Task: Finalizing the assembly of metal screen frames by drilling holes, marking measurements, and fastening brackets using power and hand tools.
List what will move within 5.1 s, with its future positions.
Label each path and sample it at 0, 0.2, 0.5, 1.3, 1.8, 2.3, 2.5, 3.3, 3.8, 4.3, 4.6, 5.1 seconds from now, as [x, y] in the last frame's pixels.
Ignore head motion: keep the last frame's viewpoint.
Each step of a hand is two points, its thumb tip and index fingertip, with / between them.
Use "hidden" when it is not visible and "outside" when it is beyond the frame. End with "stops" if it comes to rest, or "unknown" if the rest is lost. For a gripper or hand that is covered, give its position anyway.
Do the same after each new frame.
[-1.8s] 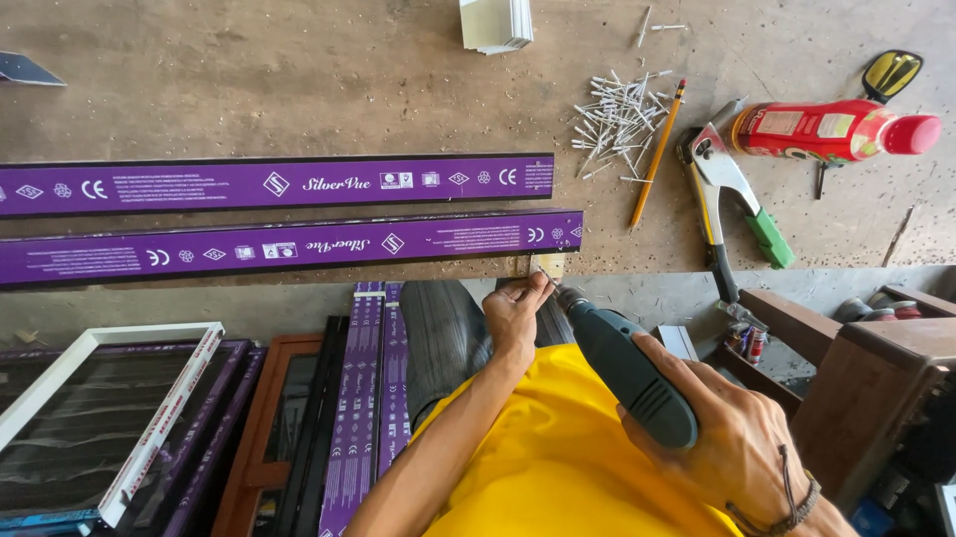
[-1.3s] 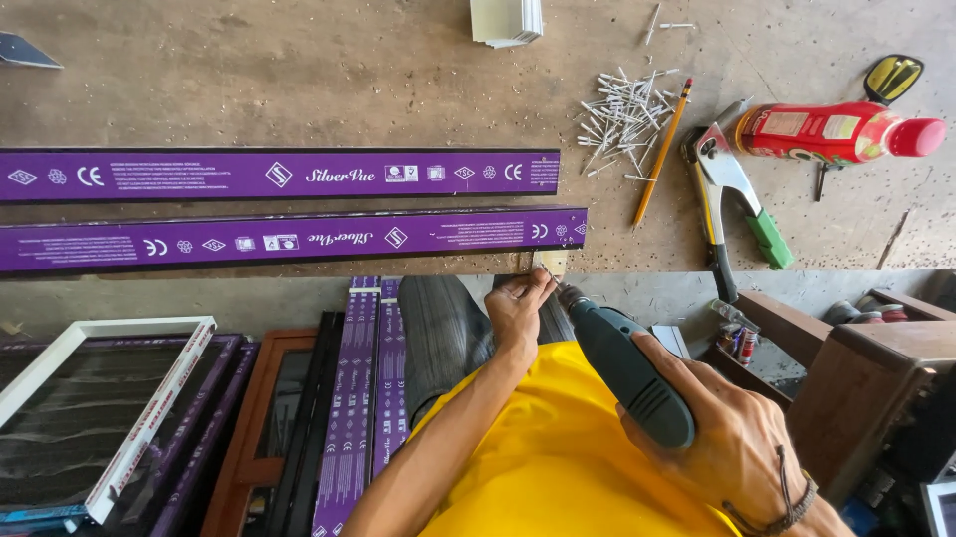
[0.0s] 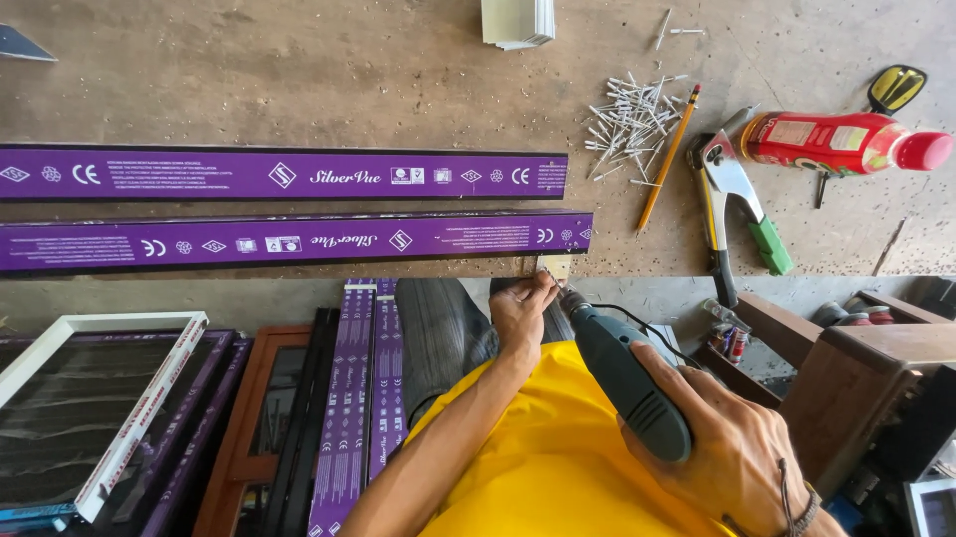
teal electric drill: [624, 376] [625, 377] [620, 369] [618, 363] [613, 368] [611, 368] [609, 368] [619, 361] [616, 366] [710, 416] [911, 409] [942, 206]
small metal angle bracket: [553, 267] [553, 266] [552, 267] [554, 266] [552, 267] [552, 266] [551, 266] [553, 266] [552, 266] [552, 264] [552, 265] [393, 335]
left hand: [551, 277]/[551, 275] [550, 277]/[551, 274] [557, 278]/[552, 275] [558, 272]/[553, 274] [559, 273]/[555, 274] [558, 272]/[553, 274] [556, 271]/[550, 268] [559, 273]/[554, 275] [556, 273]/[551, 273] [560, 274]/[553, 272] [565, 277]/[555, 269] [402, 348]/[382, 345]
right hand: [634, 429]/[641, 340] [632, 429]/[641, 340] [629, 420]/[629, 328] [628, 415]/[626, 322] [637, 435]/[609, 324] [625, 453]/[608, 324] [623, 442]/[602, 330] [639, 424]/[599, 332] [645, 426]/[596, 335] [707, 476]/[710, 365] outside/[944, 381] [887, 224]/outside

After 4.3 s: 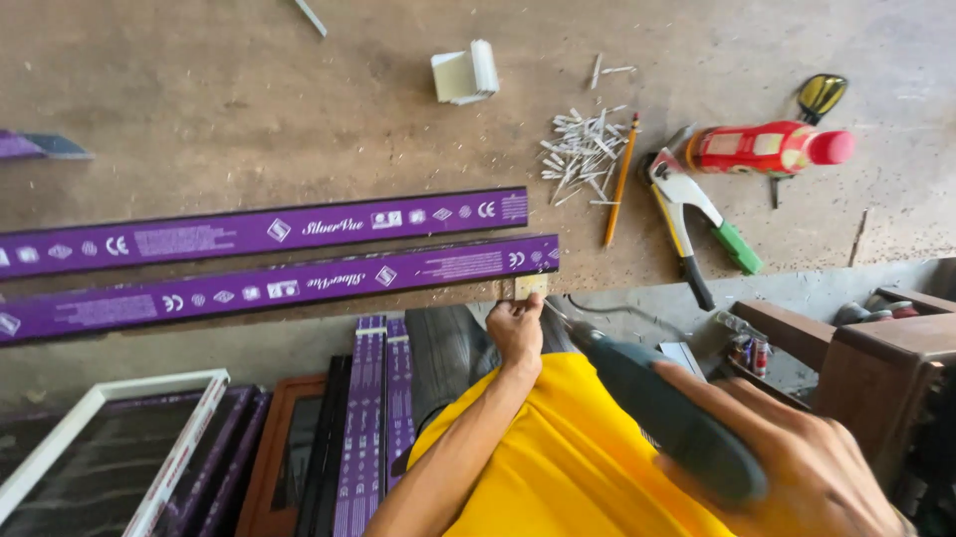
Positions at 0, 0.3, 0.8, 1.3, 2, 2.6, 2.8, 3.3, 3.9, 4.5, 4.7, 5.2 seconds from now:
teal electric drill: [660, 406] [865, 390] [885, 200] [871, 208] stops
small metal angle bracket: [530, 286] [528, 287] [385, 363] [585, 246] [603, 236] [582, 214] [591, 214] [596, 237] hidden hidden hidden hidden
purple square-ended aluminium profile: [275, 231] [275, 231] [275, 231] [275, 231] [198, 241] [219, 243] [237, 248] [237, 269] [250, 270] [249, 257] stops
left hand: [537, 295]/[532, 294] [541, 297]/[532, 291] [394, 374]/[376, 374] [580, 267]/[586, 262] [506, 234]/[529, 174] [534, 235]/[575, 199] [567, 236]/[619, 185] [574, 259]/[626, 215] [586, 260]/[622, 239] [583, 255]/[617, 236] [586, 251]/[619, 234] [576, 256]/[606, 242]
right hand: [661, 462]/[656, 359] [907, 427]/[896, 361] [839, 222]/[927, 198] [721, 279]/[745, 239] [614, 244]/[614, 220] [593, 216]/[583, 184] [608, 216]/[580, 184] [612, 247]/[581, 192] [587, 239]/[562, 203] [580, 242]/[558, 210] [579, 243]/[557, 209] [568, 248]/[548, 216]

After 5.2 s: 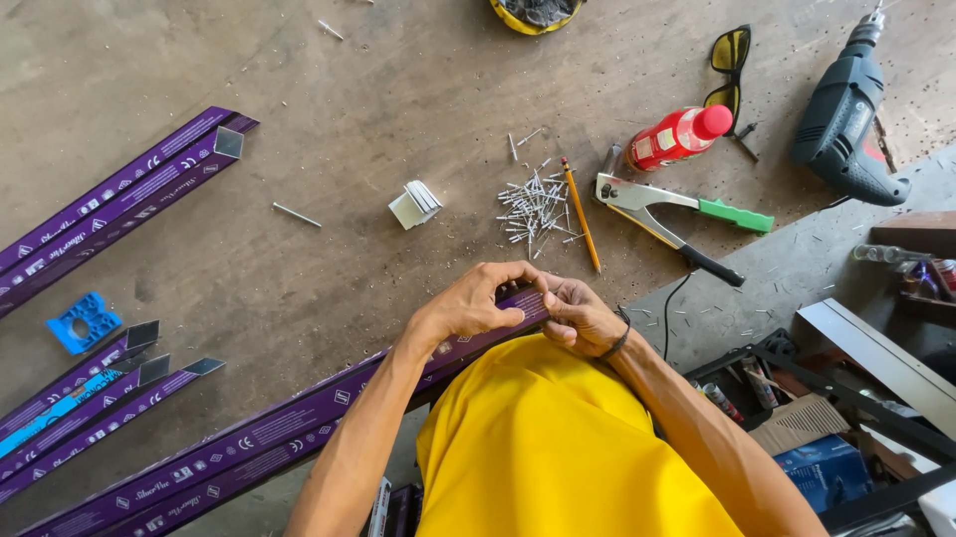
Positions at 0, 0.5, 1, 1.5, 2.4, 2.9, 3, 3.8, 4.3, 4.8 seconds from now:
purple square-ended aluminium profile: [294, 418] [295, 411] [297, 413] [294, 402] [317, 394] [325, 392] [327, 390] [330, 384] [327, 388] [322, 388]
white blind rivet: hidden hidden hidden [562, 238] hidden hidden hidden hidden hidden [527, 271]
left hand: [521, 317]/[545, 293] [523, 311]/[546, 288] [516, 315]/[540, 294] [507, 298]/[534, 277] [529, 289]/[555, 269] [534, 290]/[558, 270] [535, 290]/[558, 269] [540, 280]/[551, 261] [534, 285]/[553, 262] [521, 288]/[543, 267]
right hand: [546, 298]/[523, 278] [544, 293]/[519, 272] [552, 281]/[536, 259] [575, 236]/[583, 237] [539, 285]/[538, 277] [539, 288]/[540, 285] [536, 288]/[537, 284] [542, 273]/[539, 268] [537, 280]/[526, 276] [665, 250]/[686, 233]

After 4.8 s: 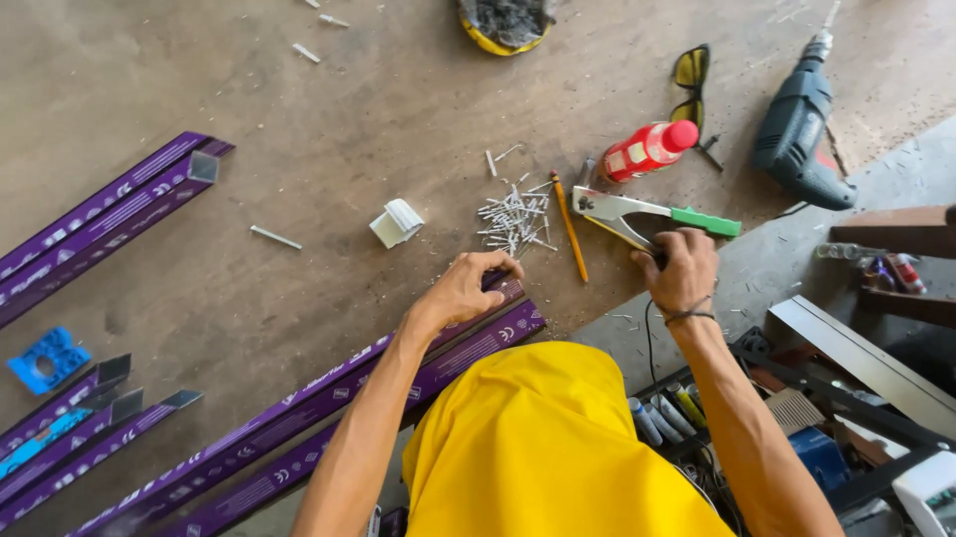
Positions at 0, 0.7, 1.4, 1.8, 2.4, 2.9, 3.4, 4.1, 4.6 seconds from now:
purple square-ended aluminium profile: [306, 409] [308, 395] [366, 378] [341, 395] [338, 391] [343, 385] [345, 388] [392, 372] [378, 351]
hand rivet gun with green and black grips: [642, 221] [784, 411] [683, 346] [618, 342] [615, 344] [613, 351] [609, 345] [589, 343] [582, 313]
white blind rivet: [508, 282] [502, 269] [536, 280] [557, 286] [554, 283] [551, 281] [555, 281] hidden hidden
left hand: [503, 298]/[523, 276] [498, 280]/[522, 263] [533, 291]/[560, 268] [547, 284]/[574, 265] [545, 281]/[573, 263] [539, 276]/[568, 259] [542, 279]/[571, 262] [552, 279]/[593, 250] [542, 257]/[576, 231]
right hand: [640, 255]/[658, 238] [743, 387]/[759, 353] [682, 390]/[666, 382] [639, 390]/[620, 344] [637, 390]/[614, 341] [635, 387]/[618, 328] [640, 392]/[627, 316] [586, 366]/[584, 318] [568, 323]/[570, 304]

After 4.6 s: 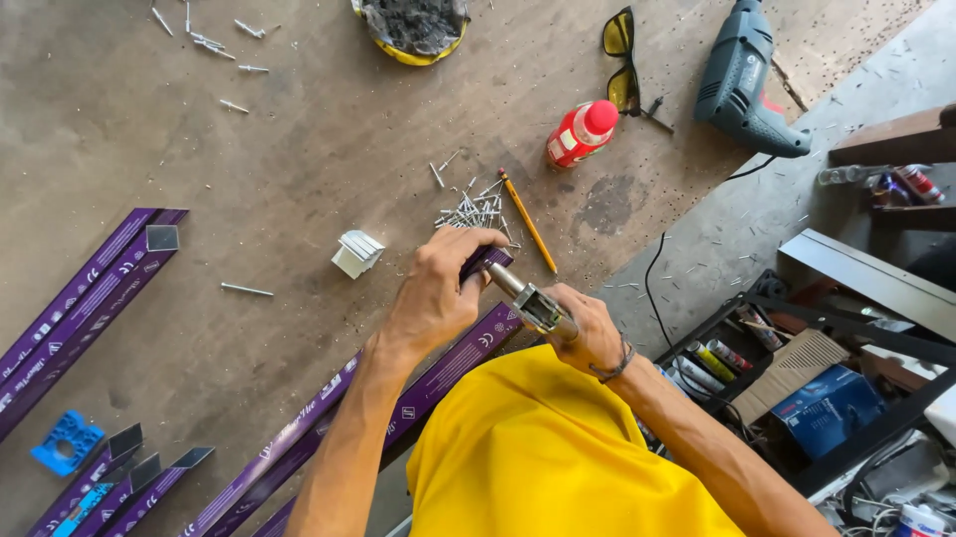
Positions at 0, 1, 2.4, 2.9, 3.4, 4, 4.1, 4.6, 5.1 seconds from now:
purple square-ended aluminium profile: [329, 403] [333, 410] [307, 408] [293, 407] [313, 425] [250, 500] stops
hand rivet gun with green and black grips: [545, 313] [548, 322] [525, 316] [501, 302] [533, 324] [684, 348] [680, 338] [632, 286] [561, 293]
white blind rivet: hidden hidden hidden hidden hidden hidden hidden [532, 238] [479, 292]
left hand: [483, 272]/[507, 242] [487, 284]/[514, 263] [456, 273]/[486, 249] [444, 268]/[471, 243] [481, 293]/[500, 267] [484, 277]/[479, 252] [486, 253]/[491, 242] [527, 246]/[532, 263] [465, 282]/[470, 309]
right hand: [540, 322]/[537, 304] [552, 347]/[555, 309] [519, 331]/[528, 308] [520, 332]/[523, 301] [536, 356]/[548, 323] [698, 384]/[712, 374] [698, 376]/[708, 335] [635, 309]/[654, 342] [565, 309]/[555, 353]

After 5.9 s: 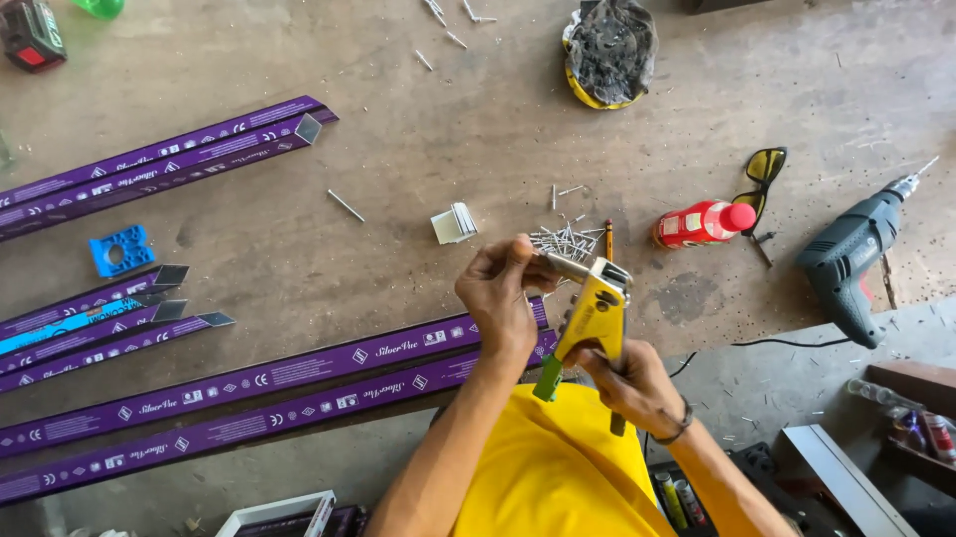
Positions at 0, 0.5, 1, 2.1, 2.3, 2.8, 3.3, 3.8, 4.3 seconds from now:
purple square-ended aluminium profile: [269, 379] [269, 379] [269, 379] [320, 353] [324, 348] [312, 366] [315, 364] [318, 365] [332, 358]
hand rivet gun with green and black grips: [595, 316] [609, 298] [629, 286] [627, 374] [625, 378] [583, 376] [577, 364] [564, 376] [562, 379]
white blind rivet: [535, 251] [535, 221] [578, 210] [587, 318] [585, 319] hidden hidden hidden hidden
left hand: [525, 242]/[529, 251] [573, 263]/[514, 218] [635, 287]/[560, 193] [536, 311]/[544, 277] [537, 305]/[532, 266] [545, 322]/[539, 291] [534, 317]/[537, 287] [531, 309]/[539, 289] [546, 298]/[549, 278]
right hand: [581, 350]/[571, 369] [577, 341]/[586, 370] [583, 345]/[589, 362] [625, 409]/[632, 395] [625, 411]/[628, 397] [591, 408]/[591, 377] [583, 409]/[584, 381] [583, 416]/[588, 384] [576, 423]/[583, 376]

